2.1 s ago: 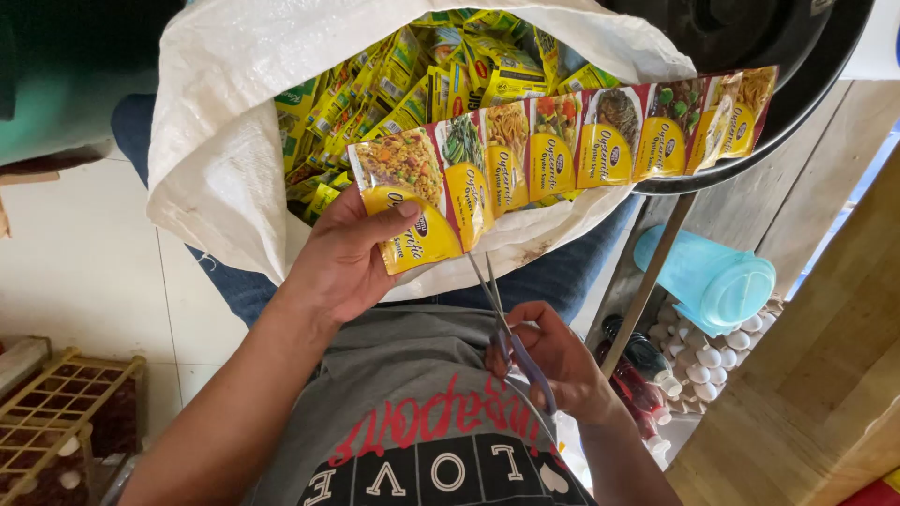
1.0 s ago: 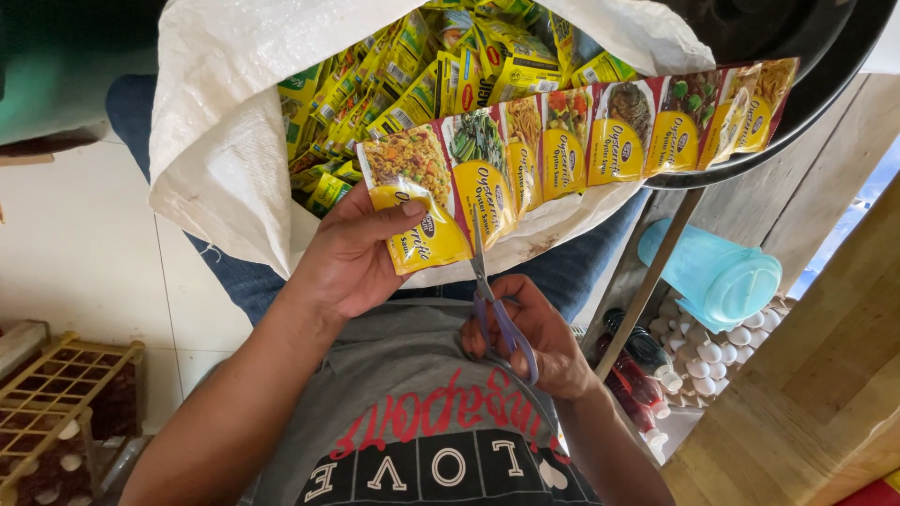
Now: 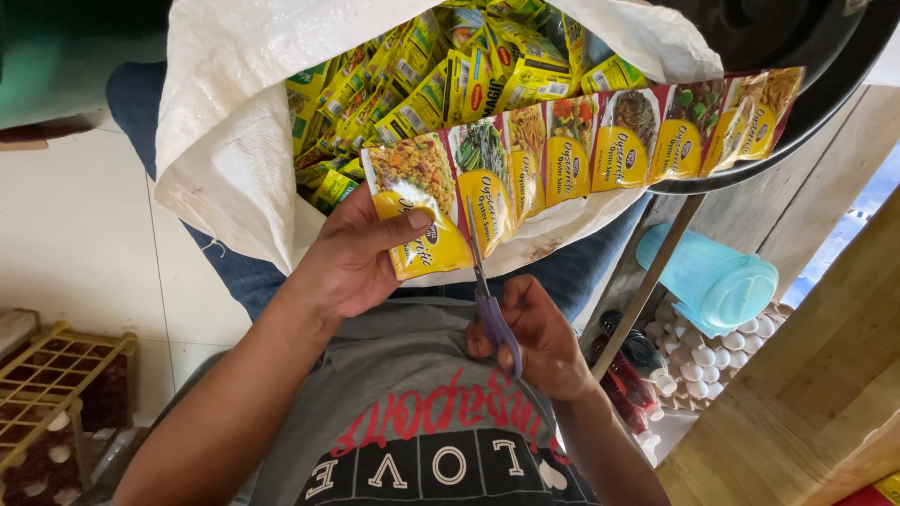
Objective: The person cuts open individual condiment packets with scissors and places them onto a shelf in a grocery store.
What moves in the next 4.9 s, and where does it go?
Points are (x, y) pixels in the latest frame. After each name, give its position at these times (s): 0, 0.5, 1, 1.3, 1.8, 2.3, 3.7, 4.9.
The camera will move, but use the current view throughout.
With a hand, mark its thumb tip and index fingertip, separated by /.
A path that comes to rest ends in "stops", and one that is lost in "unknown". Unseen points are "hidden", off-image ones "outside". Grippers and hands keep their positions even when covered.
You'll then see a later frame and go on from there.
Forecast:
purple-handled scissors: (485, 295) (481, 285) (483, 277) (478, 277) (476, 273) (474, 264) (470, 241) (472, 244)
oyster sauce packet with fried rice picture: (418, 205) (416, 210) (419, 215) (416, 213) (415, 218) (415, 222) (415, 228) (419, 242)
left hand: (421, 219)/(432, 171) (425, 227)/(426, 161) (428, 231)/(430, 171) (424, 228)/(427, 169) (423, 234)/(428, 177) (422, 239)/(428, 183) (412, 210)/(441, 199) (415, 225)/(444, 211)
right hand: (504, 359)/(509, 309) (506, 344)/(504, 297) (517, 339)/(500, 291) (499, 332)/(511, 300) (497, 325)/(506, 293) (497, 314)/(499, 282) (499, 289)/(498, 280) (496, 294)/(502, 279)

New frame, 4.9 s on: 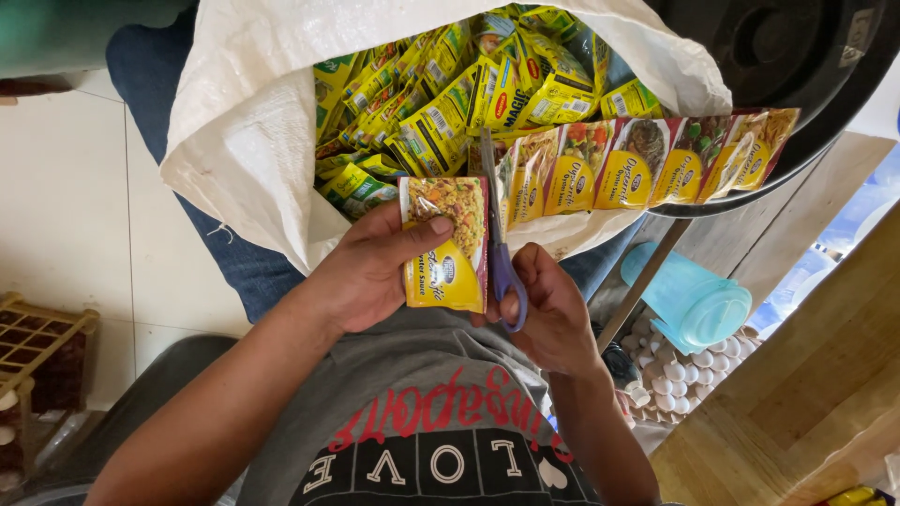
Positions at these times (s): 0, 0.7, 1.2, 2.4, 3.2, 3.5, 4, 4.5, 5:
purple-handled scissors: (499, 250) (467, 211) (468, 196) (468, 196) (468, 196) (468, 196) (468, 196) (505, 190) (553, 286)
strip of yellow oyster sauce packets: (613, 166) (642, 184) (642, 184) (642, 184) (642, 184) (642, 184) (642, 184) (642, 184) (610, 165)
oyster sauce packet with fried rice picture: (444, 243) (442, 200) (756, 64) outside outside outside hidden hidden hidden
left hand: (441, 225)/(469, 213) (428, 210)/(442, 178) (726, 80)/(746, 41) outside outside outside outside (459, 228)/(430, 209) (490, 217)/(488, 185)
right hand: (514, 301)/(517, 285) (525, 231)/(520, 210) (731, 112)/(740, 90) outside outside outside (616, 180)/(623, 165) (519, 235)/(535, 219) (555, 330)/(569, 289)

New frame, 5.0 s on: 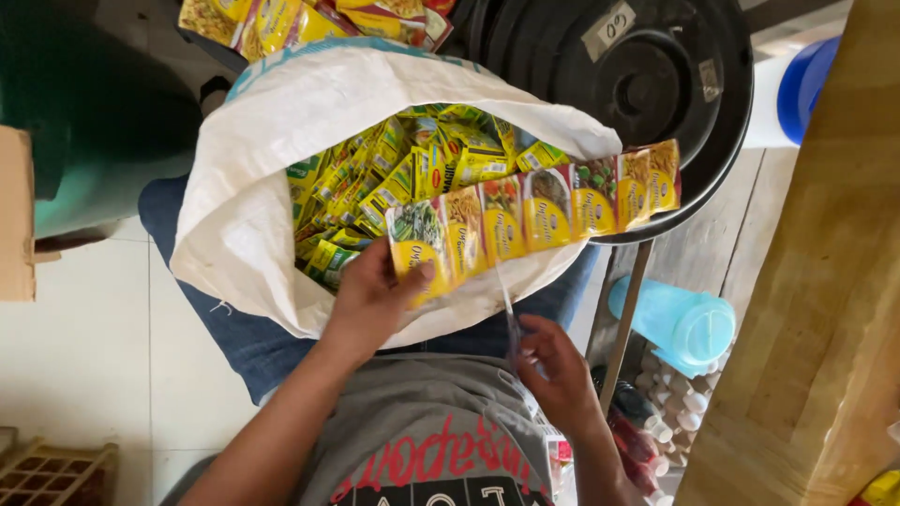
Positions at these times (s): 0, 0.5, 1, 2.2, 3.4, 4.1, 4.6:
purple-handled scissors: (512, 323) (494, 357) (476, 335) (470, 334) (463, 322) stops
oyster sauce packet with green vegetable picture: (418, 250) (412, 249) (415, 256) (411, 257) (411, 272) (417, 281) (419, 286)
left hand: (428, 269)/(426, 246) (404, 256)/(434, 243) (403, 260)/(438, 250) (398, 264)/(431, 254) (399, 278)/(434, 265) (404, 290)/(437, 273) (415, 266)/(432, 255)
right hand: (517, 361)/(524, 323) (526, 411)/(491, 358) (508, 384)/(476, 339) (484, 376)/(488, 343) (469, 361)/(488, 339) stops

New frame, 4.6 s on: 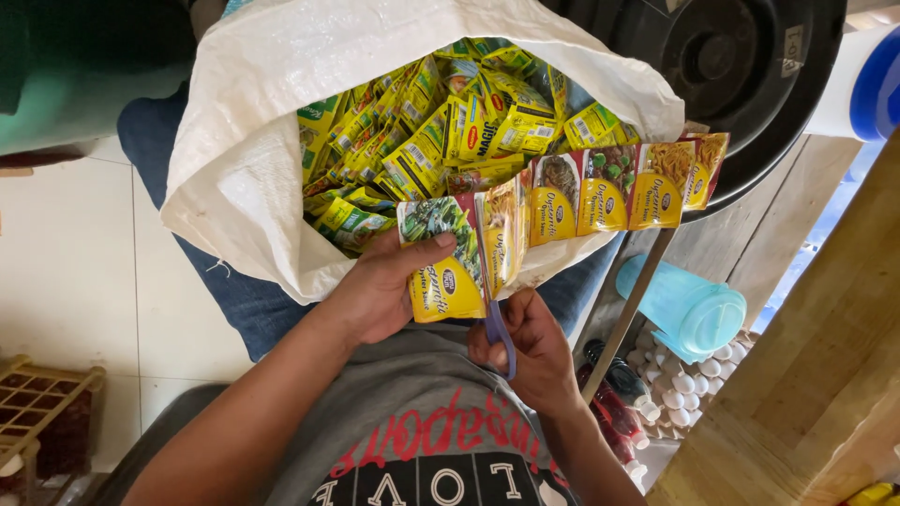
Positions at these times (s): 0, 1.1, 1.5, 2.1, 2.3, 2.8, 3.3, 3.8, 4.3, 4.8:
purple-handled scissors: (492, 305) (487, 296) (483, 289) (482, 283) (481, 286) (479, 279) (484, 282) (476, 282) (499, 220) (458, 196)
strip of yellow oyster sauce packets: (565, 200) (564, 197) (565, 197) (566, 196) (566, 197) (565, 196) (567, 195) (567, 195) (592, 207) (592, 207)
oyster sauce packet with green vegetable picture: (443, 259) (435, 266) (427, 267) (429, 272) (430, 274) (427, 278) (429, 283) (424, 285) (374, 284) (337, 304)
left hand: (446, 240)/(465, 226) (441, 250)/(458, 239) (434, 247)/(450, 235) (433, 252)/(451, 247) (435, 253)/(452, 245) (434, 261)/(453, 252) (435, 259)/(453, 254) (426, 260)/(444, 257) (350, 252)/(384, 249) (308, 219)/(409, 282)
right hand: (498, 351)/(516, 325) (496, 340)/(506, 316) (501, 335)/(514, 318) (493, 324)/(496, 307) (488, 331)/(497, 308) (495, 319)/(496, 305) (497, 331)/(485, 304) (493, 328)/(493, 307) (501, 255)/(505, 240) (482, 252)/(482, 237)

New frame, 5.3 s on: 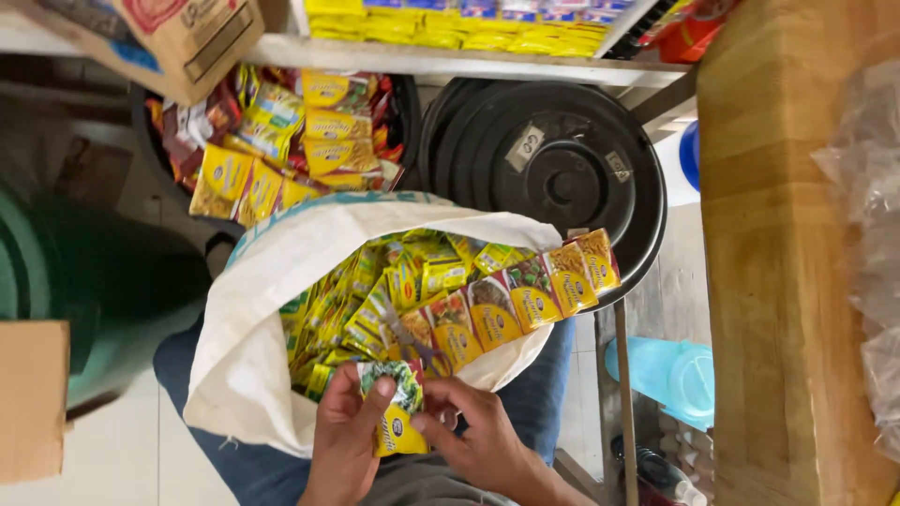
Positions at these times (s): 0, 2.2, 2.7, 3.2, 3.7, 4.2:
purple-handled scissors: (408, 342) (408, 342) (408, 342) (408, 342) (408, 342) (461, 328)
oyster sauce packet with green vegetable picture: (394, 408) outside outside hidden hidden hidden
right hand: (416, 420)/(420, 390) outside outside (619, 164)/(625, 151) (432, 355)/(445, 335) (476, 355)/(483, 342)

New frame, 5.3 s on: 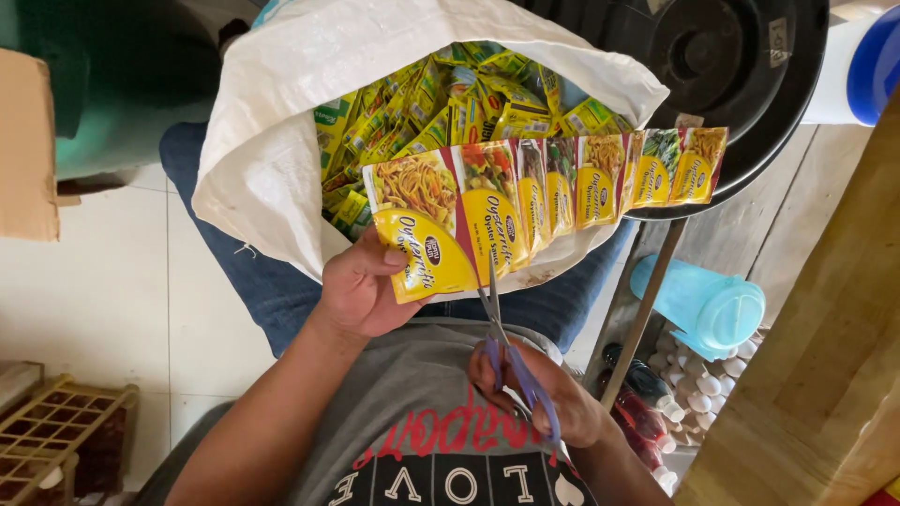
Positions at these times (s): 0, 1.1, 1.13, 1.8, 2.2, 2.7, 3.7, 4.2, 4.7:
purple-handled scissors: (499, 335) (487, 328) (487, 328) (484, 318) (481, 320) (480, 310) (475, 307) stops
left hand: (395, 262)/(436, 208) (398, 263)/(438, 210) (397, 263)/(437, 210) (396, 268)/(440, 221) (394, 267)/(437, 224) (398, 272)/(438, 221) (392, 277)/(434, 232) (395, 289)/(439, 240) (397, 296)/(438, 244)
right hand: (546, 423)/(486, 385) (508, 405)/(483, 383) (505, 405)/(482, 383) (512, 394)/(478, 375) (500, 387)/(480, 376) (506, 383)/(472, 366) (495, 371)/(470, 360) (497, 365)/(466, 348) (494, 356)/(467, 350)

